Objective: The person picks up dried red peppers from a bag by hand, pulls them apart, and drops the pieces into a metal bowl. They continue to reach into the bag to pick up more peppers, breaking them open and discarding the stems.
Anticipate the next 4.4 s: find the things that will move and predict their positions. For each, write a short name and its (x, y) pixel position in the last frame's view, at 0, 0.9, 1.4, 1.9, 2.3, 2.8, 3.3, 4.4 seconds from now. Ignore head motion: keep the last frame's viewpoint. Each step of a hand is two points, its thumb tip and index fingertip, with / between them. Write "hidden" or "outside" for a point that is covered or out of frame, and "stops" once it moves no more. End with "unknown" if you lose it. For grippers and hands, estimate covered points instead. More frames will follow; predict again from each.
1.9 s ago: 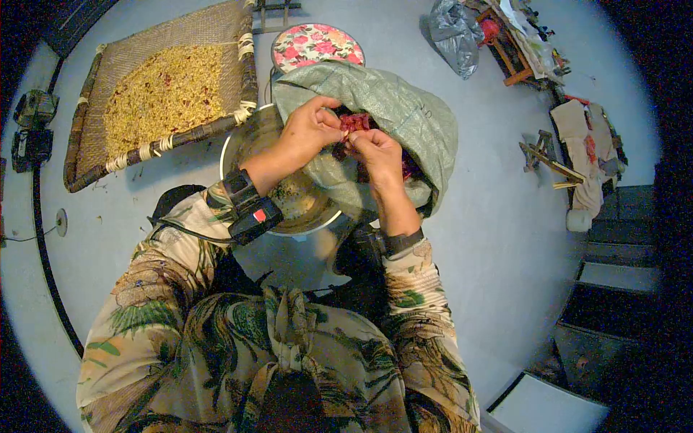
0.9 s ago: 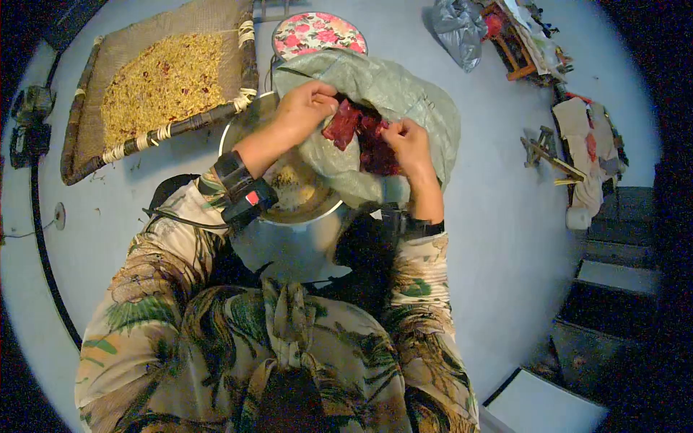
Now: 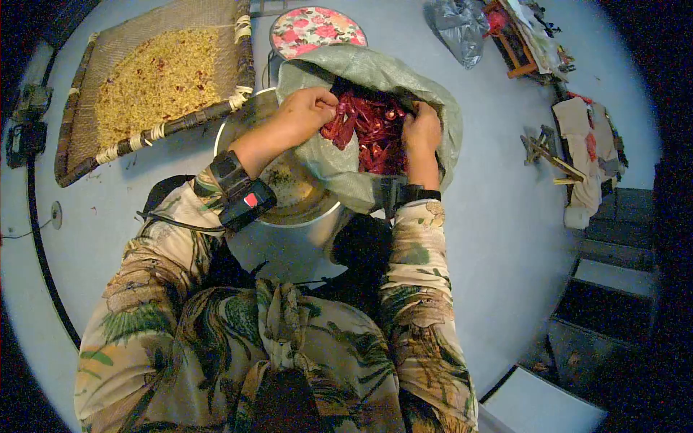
left hand: (331, 112)/(334, 105) (331, 107)/(332, 101) (339, 109)/(339, 104) (342, 105)/(340, 97) (338, 107)/(336, 100) (338, 107)/(337, 102) (337, 108)/(336, 100) (348, 117)/(347, 111)
right hand: (410, 112)/(416, 105) (352, 118)/(359, 116) (371, 112)/(376, 109) (380, 127)/(384, 123) (412, 134)/(419, 128) (382, 117)/(383, 107) (383, 122)/(384, 107) (377, 107)/(376, 110)

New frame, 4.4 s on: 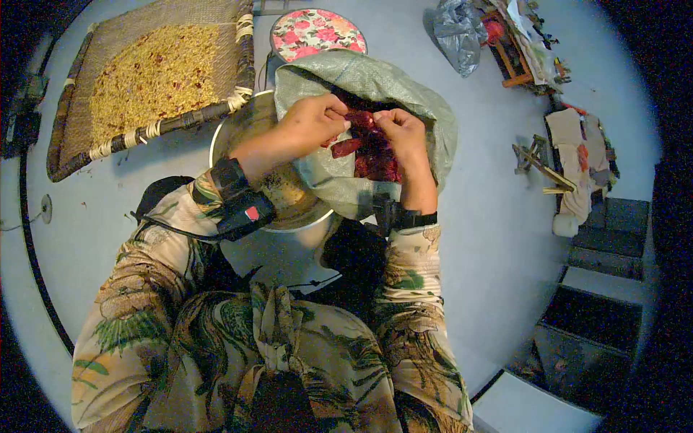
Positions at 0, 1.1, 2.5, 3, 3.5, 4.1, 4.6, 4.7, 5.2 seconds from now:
dried red pepper: (361, 118) (353, 119) (360, 114) (355, 114) (342, 128) stops
left hand: (348, 125)/(347, 119) (345, 120)/(351, 110) (356, 121)/(362, 102) (345, 119)/(343, 108) (330, 116)/(331, 104) stops
right hand: (377, 116)/(375, 118) (361, 121)/(359, 119) (368, 123)/(373, 115) (365, 127)/(368, 119) (374, 121)/(380, 114) (368, 123)/(375, 117) (382, 126)/(383, 120) (382, 125)/(383, 118) (404, 126)/(410, 120)

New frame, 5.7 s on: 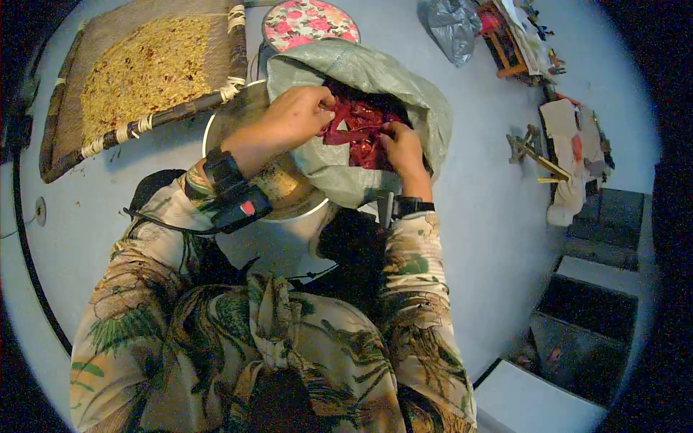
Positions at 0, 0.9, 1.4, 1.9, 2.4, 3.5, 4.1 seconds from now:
dried red pepper: hidden (389, 110) (359, 110) (343, 105) (356, 107) (352, 115) hidden
left hand: (329, 113)/(328, 103) (332, 118)/(330, 107) (344, 125)/(343, 107) (345, 119)/(344, 97) (340, 116)/(343, 93) (335, 122)/(335, 110) (332, 123)/(331, 110)
right hand: (383, 135)/(388, 125) (395, 112)/(393, 110) (376, 105)/(369, 107) (358, 110)/(356, 108) (356, 118)/(359, 109) (359, 136)/(362, 114) (380, 129)/(386, 115)

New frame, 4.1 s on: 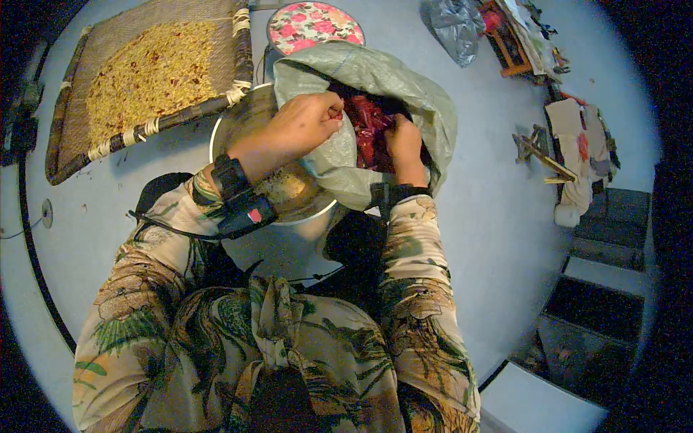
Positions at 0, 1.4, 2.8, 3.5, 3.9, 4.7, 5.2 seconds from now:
green woven sack: (367, 121) (367, 121) (367, 121) (369, 118) (371, 112) (370, 100) (365, 94)
dried red pepper: hidden (375, 118) (359, 127) (333, 120) stops
left hand: (339, 125)/(337, 112) (343, 122)/(341, 112) (353, 139)/(351, 126) (327, 114)/(330, 95) (324, 81)/(327, 53) (327, 69)/(331, 45) (337, 67)/(339, 50)
right hand: (387, 131)/(392, 116) (385, 118)/(384, 110) (367, 118)/(370, 126) (377, 97)/(386, 82) (395, 68)/(414, 56) (347, 69)/(360, 61) (356, 94)/(354, 87)

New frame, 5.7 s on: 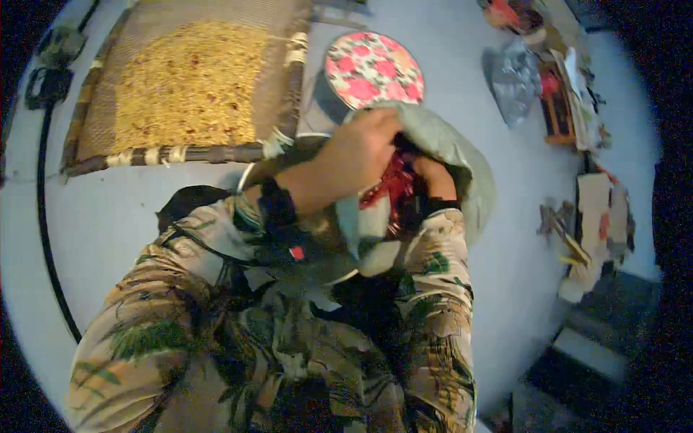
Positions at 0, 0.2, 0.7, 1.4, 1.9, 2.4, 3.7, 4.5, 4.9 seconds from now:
dried red pepper: hidden hidden (424, 202) (418, 215) (431, 208) (433, 211) hidden hidden hidden
left hand: (391, 147)/(400, 125) (386, 145)/(395, 121) (378, 165)/(388, 137) (401, 213)/(408, 195) (391, 221)/(388, 207) (389, 213)/(385, 199) (409, 226)/(405, 221) (405, 222)/(405, 215) (401, 216)/(401, 210)
right hand: (405, 160)/(403, 147) (418, 171)/(416, 157) (423, 205)/(427, 197) (406, 219)/(412, 207) (421, 218)/(443, 196) (431, 220)/(443, 206) (421, 239)/(434, 226) (412, 227)/(411, 224) (415, 229)/(409, 228)

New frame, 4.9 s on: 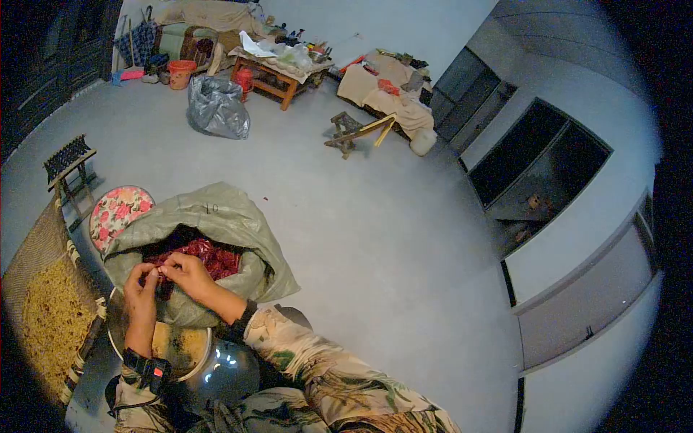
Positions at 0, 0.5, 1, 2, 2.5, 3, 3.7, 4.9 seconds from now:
left hand: (153, 271)/(153, 269) (151, 270)/(147, 263) (150, 269)/(146, 262) (150, 268)/(145, 259) (150, 268)/(145, 258) (151, 269)/(142, 257) (151, 274)/(140, 255) (143, 273)/(132, 257)
right hand: (162, 268)/(166, 272) (162, 269)/(163, 272) (163, 266)/(162, 272) (162, 266)/(162, 272) (163, 266)/(163, 271) (166, 258)/(166, 261) (164, 265)/(165, 269) (176, 254)/(178, 257)

